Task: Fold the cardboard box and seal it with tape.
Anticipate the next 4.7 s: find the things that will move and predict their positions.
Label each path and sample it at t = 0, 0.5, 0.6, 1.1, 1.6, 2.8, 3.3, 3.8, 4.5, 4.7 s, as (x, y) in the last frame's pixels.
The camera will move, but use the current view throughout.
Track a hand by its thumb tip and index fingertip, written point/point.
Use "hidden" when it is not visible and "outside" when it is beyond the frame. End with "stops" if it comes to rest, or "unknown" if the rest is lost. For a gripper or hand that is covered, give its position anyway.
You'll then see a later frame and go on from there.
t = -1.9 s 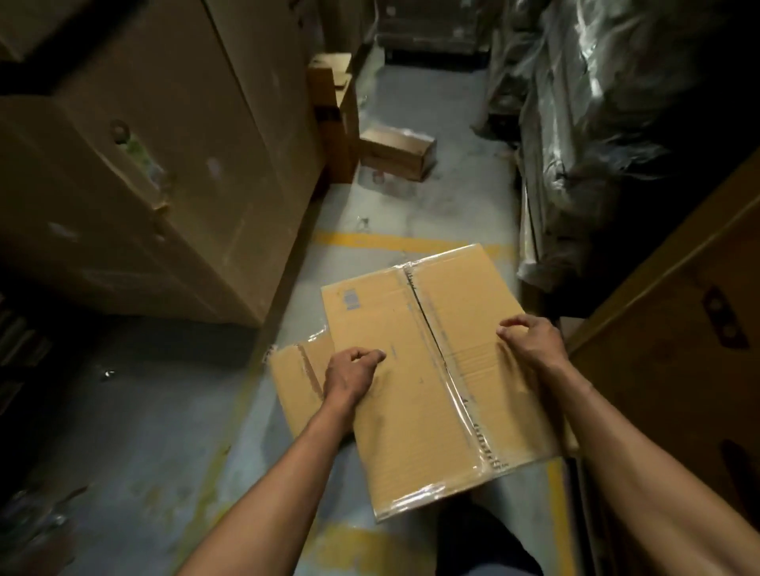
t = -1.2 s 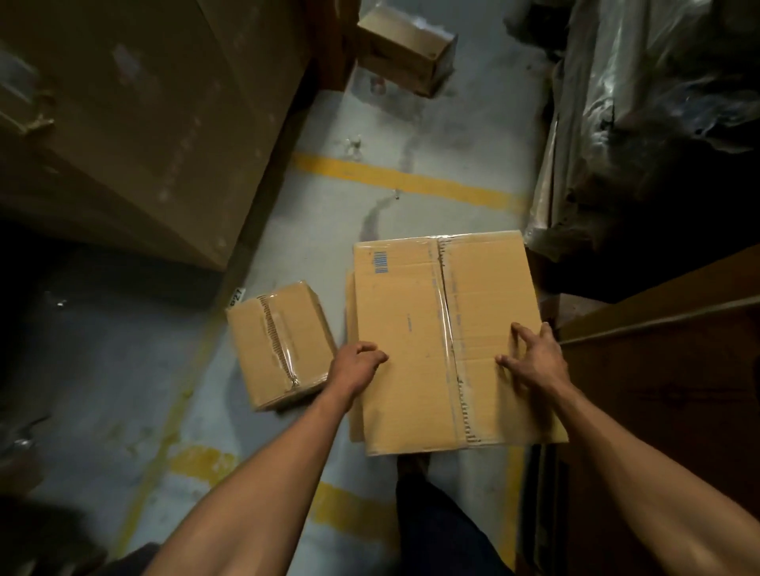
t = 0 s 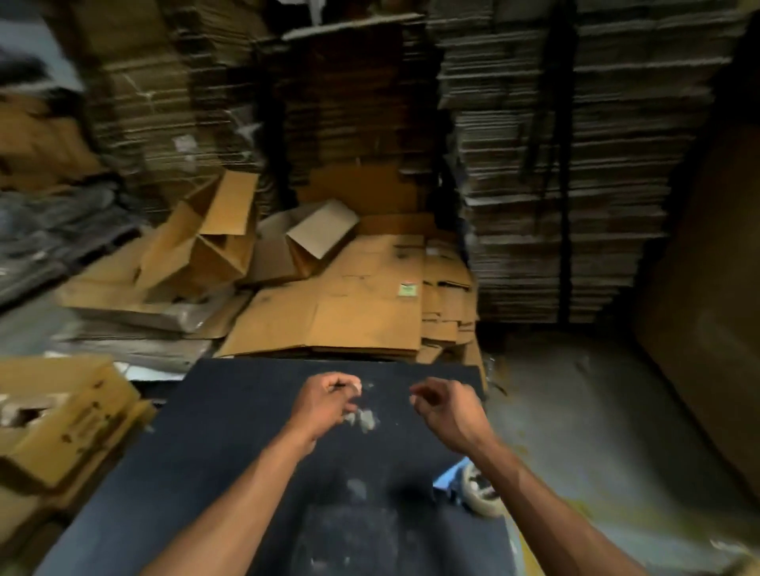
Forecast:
long orange-brown cardboard box: (202, 241) (202, 241) (202, 241) (197, 241) (174, 274) (249, 423) (274, 443) (283, 433) (277, 435) (257, 432)
left hand: (358, 389)/(362, 387) (207, 284)/(211, 283) (186, 266)/(190, 271) (168, 265)/(167, 269) (127, 288)/(126, 289) (36, 417)/(24, 426) (167, 439)/(141, 404) (212, 480)/(198, 444) outside/(222, 463) (172, 523)/(206, 488)
right hand: (410, 400)/(410, 395) (251, 302)/(253, 302) (225, 288)/(229, 288) (207, 273)/(209, 271) (215, 298)/(211, 286) outside/(89, 521) (302, 410)/(311, 406) (383, 359)/(401, 376) (353, 470)/(349, 399) (289, 444)/(322, 446)

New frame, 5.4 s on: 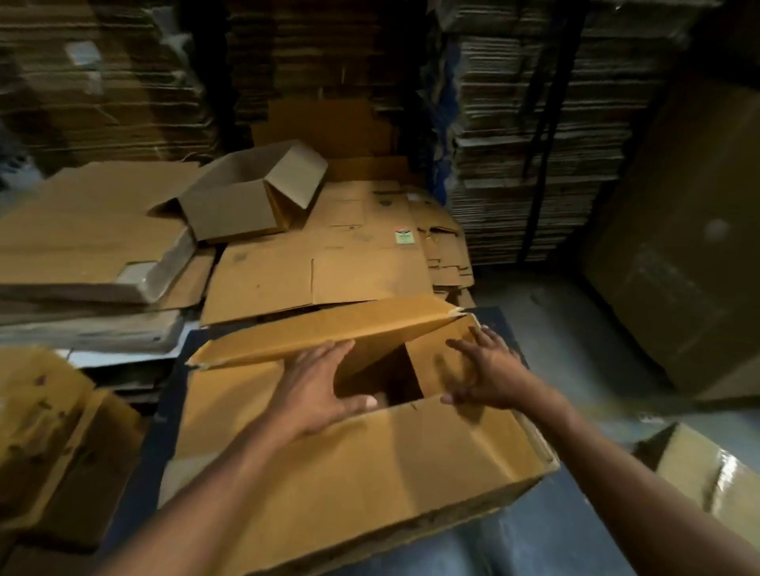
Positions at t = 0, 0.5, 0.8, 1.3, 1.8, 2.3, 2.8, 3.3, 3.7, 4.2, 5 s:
long orange-brown cardboard box: (356, 433) (353, 401) (340, 383) (341, 382) (333, 433) (336, 431) (332, 433) (367, 426) (383, 413) stops
blue tape dispenser with tape roll: (533, 411) (533, 411) (533, 411) (533, 411) (533, 411) (532, 408) (537, 390) (392, 324) (287, 376) (271, 379) (243, 394)
left hand: (375, 403)/(353, 337) (447, 328)/(417, 283) (446, 332)/(415, 284) (444, 280)/(405, 233) (460, 399)/(438, 376) (467, 380)/(451, 352) (467, 378)/(457, 351) (352, 409)/(347, 369) (242, 421)/(247, 389) (171, 366)/(206, 371) (197, 401)/(215, 398)
right hand: (442, 397)/(447, 339) (455, 266)/(454, 286) (482, 235)/(451, 264) (506, 272)/(487, 254) (490, 361)/(494, 344) (550, 394)/(522, 374) (544, 382)/(554, 380) (393, 318)/(394, 274) (283, 377)/(263, 326) (257, 391)/(242, 324) (223, 414)/(190, 373)

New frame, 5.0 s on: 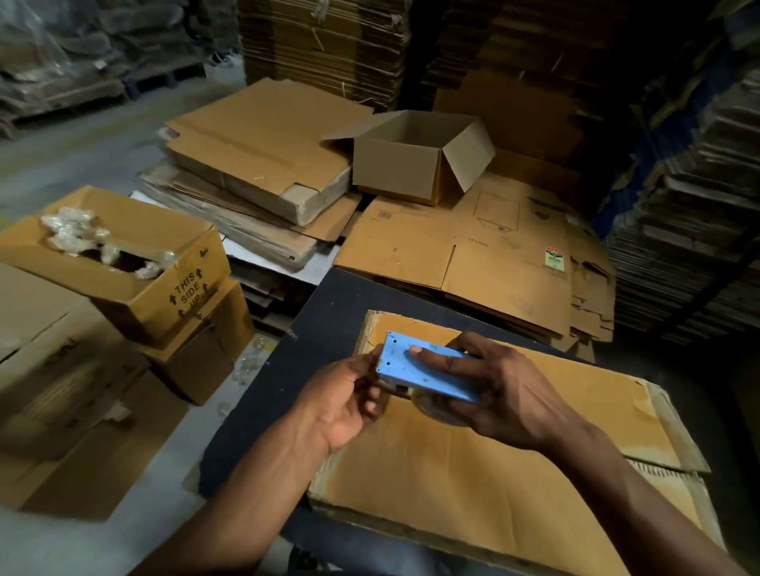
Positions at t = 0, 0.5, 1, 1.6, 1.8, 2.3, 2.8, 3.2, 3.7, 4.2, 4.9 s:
blue tape dispenser with tape roll: (432, 378) (428, 382) (394, 379) (367, 383) (348, 385) (342, 377) (379, 380) (427, 385) (470, 405) (487, 414) (504, 424)
left hand: (385, 362)/(395, 363) (317, 356)/(318, 365) (318, 364)/(318, 378) (336, 378)/(339, 394) (334, 392)/(331, 405) (341, 398)/(343, 369) (392, 438)/(370, 363) (398, 451)/(374, 364) (427, 466)/(395, 372) (427, 467)/(407, 376) (443, 477)/(429, 389)
right hand: (432, 396)/(413, 343) (448, 405)/(417, 364) (417, 401)/(391, 367) (391, 414)/(385, 380) (368, 412)/(356, 377) (362, 395)/(350, 365) (409, 415)/(374, 370) (457, 412)/(412, 373) (475, 422)/(444, 388) (483, 420)/(448, 391) (516, 432)/(474, 402)

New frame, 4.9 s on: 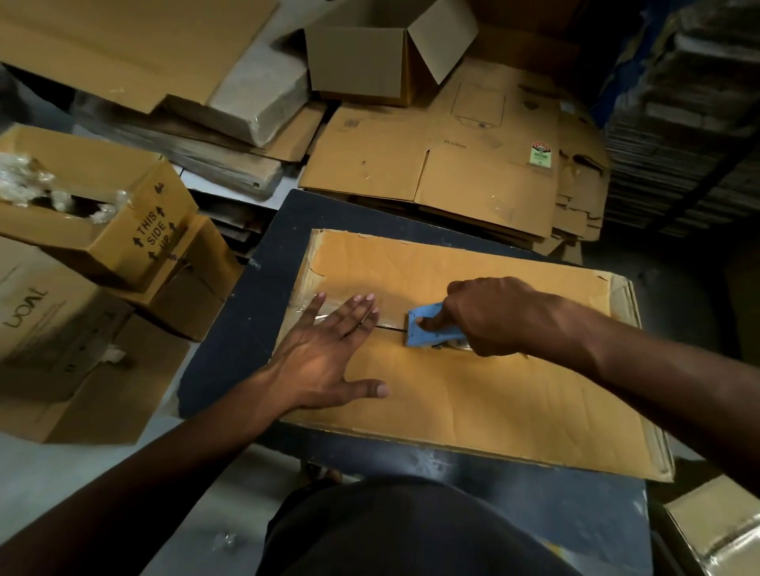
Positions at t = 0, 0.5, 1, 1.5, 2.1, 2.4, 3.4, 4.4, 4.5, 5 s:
long orange-brown cardboard box: (463, 344) (463, 344) (463, 344) (463, 344) (463, 344) (463, 344) (463, 344) (377, 325) stops
blue tape dispenser with tape roll: (436, 328) (487, 338) (492, 342) (504, 346) (569, 357) (576, 355) (592, 364) (571, 362) (581, 360) (613, 359)
left hand: (386, 384)/(375, 303) (447, 406)/(419, 316) (421, 385)/(392, 310) (475, 398)/(438, 331) (539, 418)/(495, 337) (536, 397)/(497, 339) (544, 389)/(511, 342) (513, 409)/(494, 333) stops
right hand: (462, 336)/(421, 311) (496, 346)/(460, 319) (498, 350)/(463, 320) (506, 348)/(468, 319) (574, 359)/(531, 331) (572, 359)/(532, 329) (587, 365)/(557, 334) (548, 354)/(542, 338) (564, 353)/(553, 334) (632, 370)/(576, 341)

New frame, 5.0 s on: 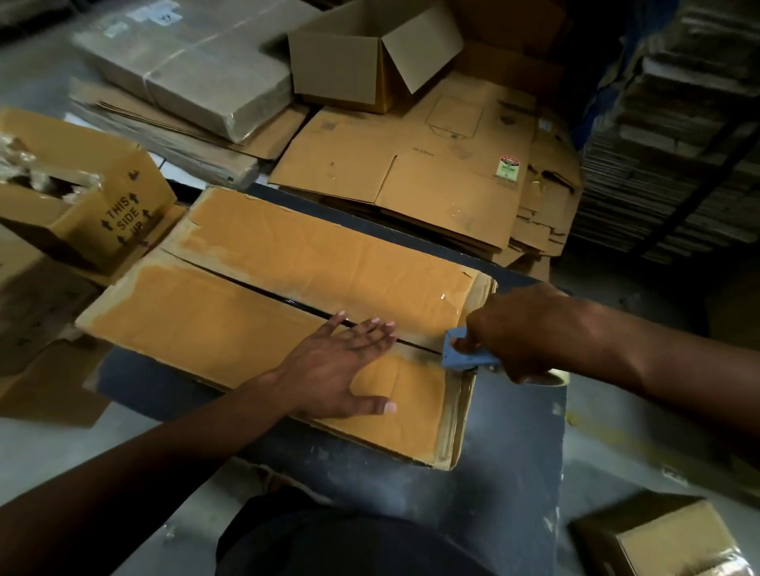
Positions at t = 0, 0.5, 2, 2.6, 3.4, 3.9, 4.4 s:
blue tape dispenser with tape roll: (475, 352) (501, 359) (555, 381) (517, 390) (521, 428) (536, 423) (536, 423)
left hand: (390, 403)/(394, 330) (485, 440)/(469, 341) (474, 389)/(483, 333) (498, 408)/(491, 358) (511, 395)/(508, 349) (528, 283)/(492, 276) (519, 281)/(485, 288)
right hand: (507, 369)/(463, 337) (528, 377)/(476, 340) (583, 405)/(534, 359) (553, 412)/(529, 377) (533, 422)/(504, 397) (534, 329)/(532, 319) (505, 337)/(484, 332)

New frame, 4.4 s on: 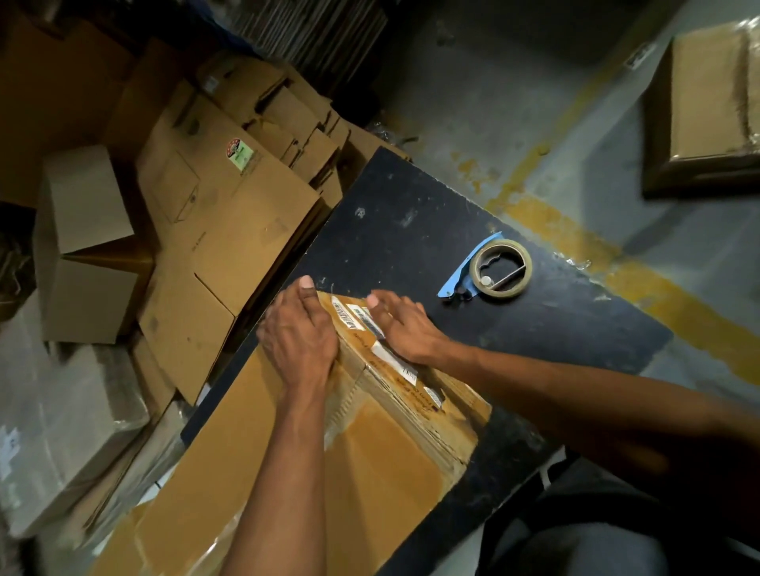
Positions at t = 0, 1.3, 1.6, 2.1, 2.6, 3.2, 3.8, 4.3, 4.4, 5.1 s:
long orange-brown cardboard box: (321, 445) (321, 445) (325, 431) (293, 453) (311, 433) (329, 384) (304, 407) (305, 433) (307, 418) (297, 393)
left hand: (301, 277)/(311, 297) (284, 541)/(255, 474) outside outside outside (128, 531)/(130, 513) (265, 505)/(227, 483) (455, 555)/(304, 502) (431, 571)/(289, 498) (393, 427)/(322, 391)
right hand: (372, 293)/(374, 293) (299, 411)/(287, 315) outside/(141, 555) outside/(110, 551) outside/(117, 542) (160, 469)/(152, 406) (278, 346)/(279, 313) (348, 376)/(359, 330) (364, 387)/(371, 339) (466, 282)/(432, 259)

